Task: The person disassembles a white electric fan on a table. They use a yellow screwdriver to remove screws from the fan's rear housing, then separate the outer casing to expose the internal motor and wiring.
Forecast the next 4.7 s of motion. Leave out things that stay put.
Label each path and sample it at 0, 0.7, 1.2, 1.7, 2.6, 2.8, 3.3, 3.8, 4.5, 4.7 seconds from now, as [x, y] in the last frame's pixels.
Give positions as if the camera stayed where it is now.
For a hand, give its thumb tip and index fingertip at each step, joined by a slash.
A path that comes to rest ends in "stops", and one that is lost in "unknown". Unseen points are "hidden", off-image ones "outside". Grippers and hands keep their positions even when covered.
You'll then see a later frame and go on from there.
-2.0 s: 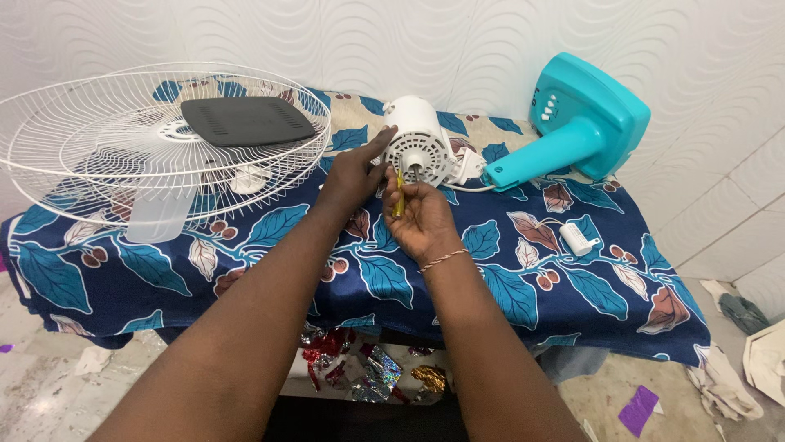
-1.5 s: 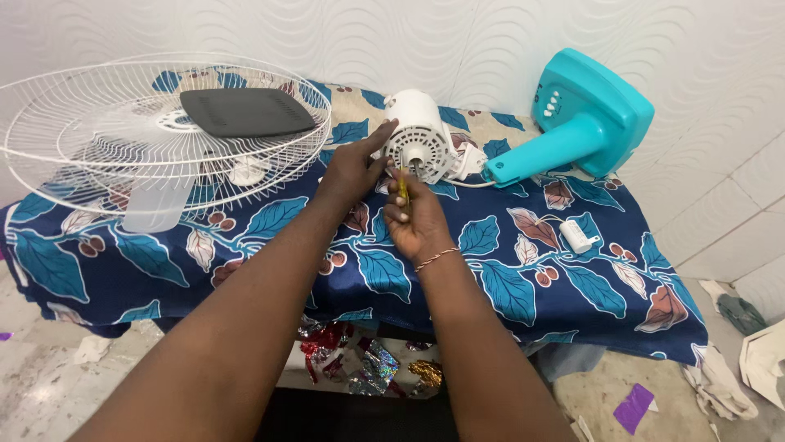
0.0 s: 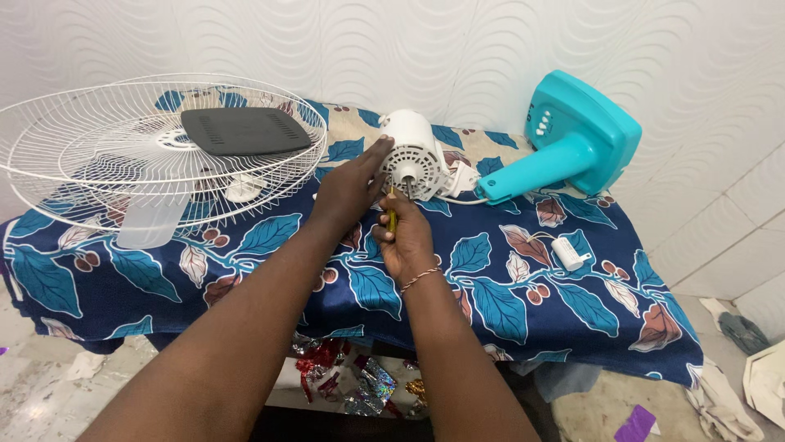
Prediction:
yellow screwdriver: [391, 214] [397, 212] [402, 209] [404, 207] [399, 211] [398, 210] [387, 215] [374, 204] [362, 214] [359, 217]
left hand: [384, 178]/[391, 140] [386, 183]/[393, 163] [393, 172]/[395, 160] [393, 170]/[392, 154] [342, 220]/[336, 213] [338, 223]/[334, 217] [330, 206]/[337, 205] [330, 208]/[338, 199] stops
right hand: [389, 201]/[387, 191] [395, 196]/[393, 192] [396, 192]/[397, 194] [401, 190]/[399, 193] [400, 194]/[393, 191] [398, 194]/[392, 192] [385, 202]/[377, 197] [374, 209]/[382, 190] [374, 218]/[372, 206] [365, 222]/[366, 210]

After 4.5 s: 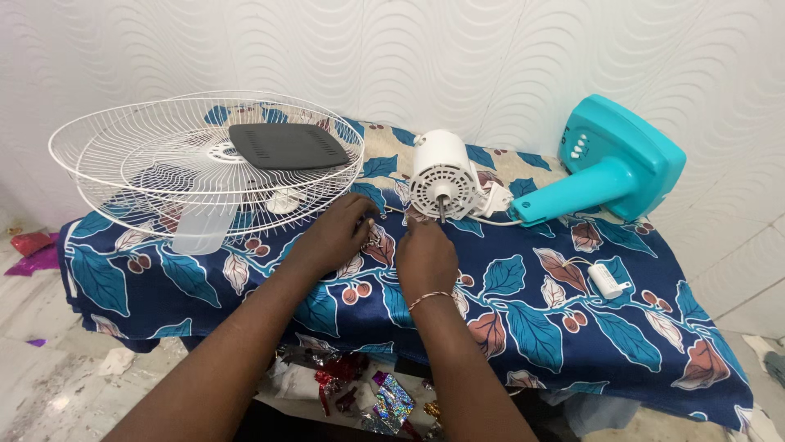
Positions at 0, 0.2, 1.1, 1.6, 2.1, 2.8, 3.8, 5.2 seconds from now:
yellow screwdriver: [401, 227] [398, 230] [396, 221] [420, 223] stops
left hand: [371, 221]/[375, 211] [371, 221]/[375, 211] [374, 227]/[373, 211] [379, 231]/[380, 207] [449, 234]/[434, 169] [456, 218]/[433, 154] [444, 216]/[429, 151] [442, 217]/[423, 160]
right hand: [409, 231]/[407, 219] [401, 235]/[402, 223] [402, 225]/[399, 216] [467, 205]/[489, 189] [459, 205]/[483, 183] [467, 205]/[481, 187] [431, 198]/[454, 153] [431, 198]/[451, 160]

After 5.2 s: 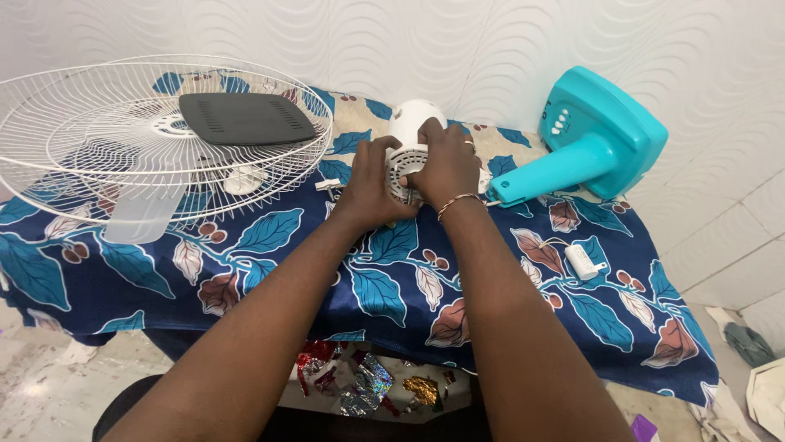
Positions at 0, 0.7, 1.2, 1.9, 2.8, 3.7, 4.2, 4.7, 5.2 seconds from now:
white fan motor housing: [417, 125] [409, 125] [410, 125] [411, 132] [409, 131] [416, 166] [417, 170] [411, 158] [419, 157]
round white vented motor cover: [408, 173] [408, 176] [406, 178] [414, 176] [410, 172] [419, 151] [428, 129] [428, 115] [430, 110]
white fan neck bracket: [485, 179] [485, 179] [485, 179] [456, 186] [453, 194] [465, 190] [487, 180] [470, 164] [466, 166]
left hand: [414, 205]/[394, 143] [415, 208]/[392, 146] [415, 207]/[393, 148] [416, 199]/[387, 144] [415, 193]/[379, 144] [431, 143]/[384, 120] [449, 93]/[393, 98] [448, 80]/[394, 86] [437, 127]/[404, 87]
right hand: [403, 184]/[425, 142] [404, 181]/[425, 144] [403, 178]/[420, 150] [433, 188]/[457, 164] [424, 193]/[457, 165] [445, 196]/[490, 145] [472, 183]/[519, 149] [458, 179]/[488, 147] [446, 178]/[478, 142]

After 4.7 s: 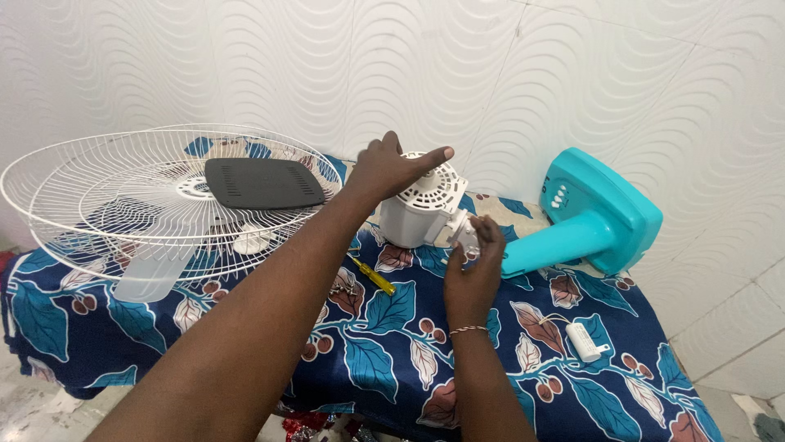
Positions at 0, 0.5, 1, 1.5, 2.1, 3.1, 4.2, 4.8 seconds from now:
white fan motor housing: [412, 221] [421, 219] [426, 217] [421, 220] [422, 218] [423, 202] stops
round white vented motor cover: [429, 183] [433, 176] [434, 174] [431, 176] [432, 175] [446, 162] [512, 178] [504, 199]
left hand: [446, 155]/[398, 156] [436, 196]/[409, 156] [443, 216]/[413, 157] [442, 212]/[414, 158] [442, 214]/[412, 161] [438, 215]/[411, 159] [436, 216]/[407, 159] [440, 213]/[409, 143]
right hand: [455, 247]/[484, 218] [443, 245]/[475, 213] [440, 249]/[474, 216] [439, 209]/[470, 174] [448, 212]/[455, 173] [456, 187]/[466, 170] [513, 212]/[509, 214] [510, 223]/[512, 222]

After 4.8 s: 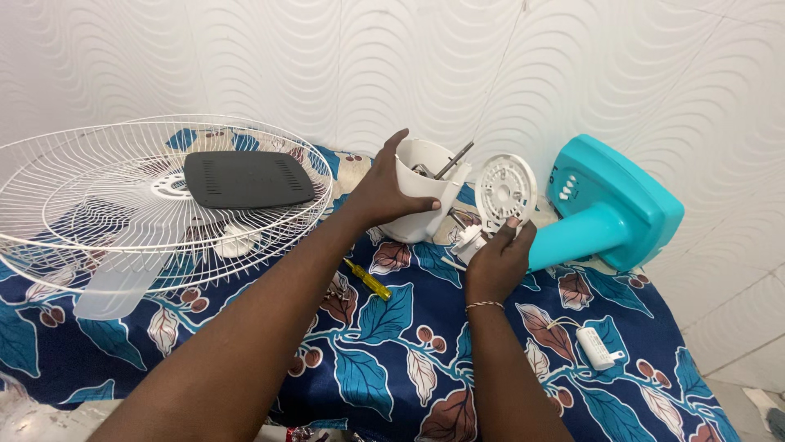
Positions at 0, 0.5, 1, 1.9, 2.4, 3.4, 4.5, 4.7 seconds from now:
round white vented motor cover: [507, 193] [491, 189] [433, 205] [257, 196] [253, 204] stops
white fan neck bracket: [467, 242] [467, 242] hidden hidden [462, 241] [454, 226] [472, 239] [466, 231]
left hand: [436, 208]/[401, 130] [430, 189]/[407, 134] [410, 196]/[398, 181] [249, 157]/[230, 148] [295, 145]/[276, 121] [414, 228]/[390, 159] [419, 245]/[394, 174] [417, 246]/[394, 176]
right hand: [514, 218]/[516, 216] [505, 220]/[504, 203] [459, 221]/[458, 225] [451, 225]/[450, 225] [448, 226]/[461, 222] [436, 231]/[472, 206] [477, 252]/[492, 233] [470, 236]/[480, 225]

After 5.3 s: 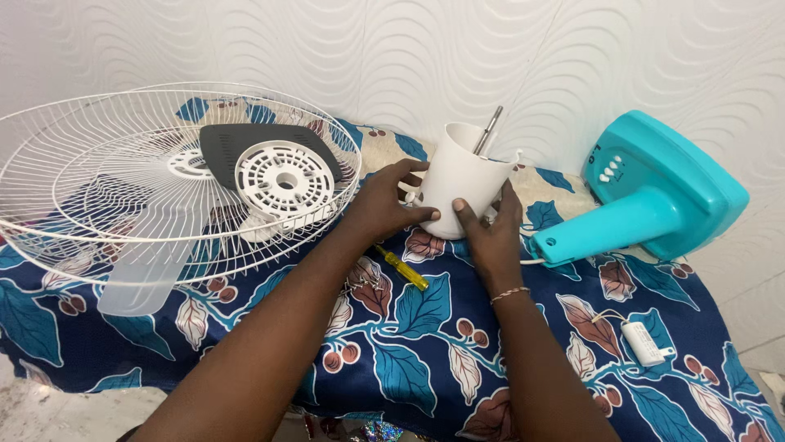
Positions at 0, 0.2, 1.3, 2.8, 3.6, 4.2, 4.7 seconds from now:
left hand: [435, 220]/[426, 168] [423, 219]/[424, 181] [428, 223]/[417, 209] [442, 226]/[415, 226] [442, 232]/[428, 217] stops
right hand: [456, 206]/[502, 176] [438, 207]/[490, 172] [448, 206]/[498, 172] [446, 213]/[486, 176] stops

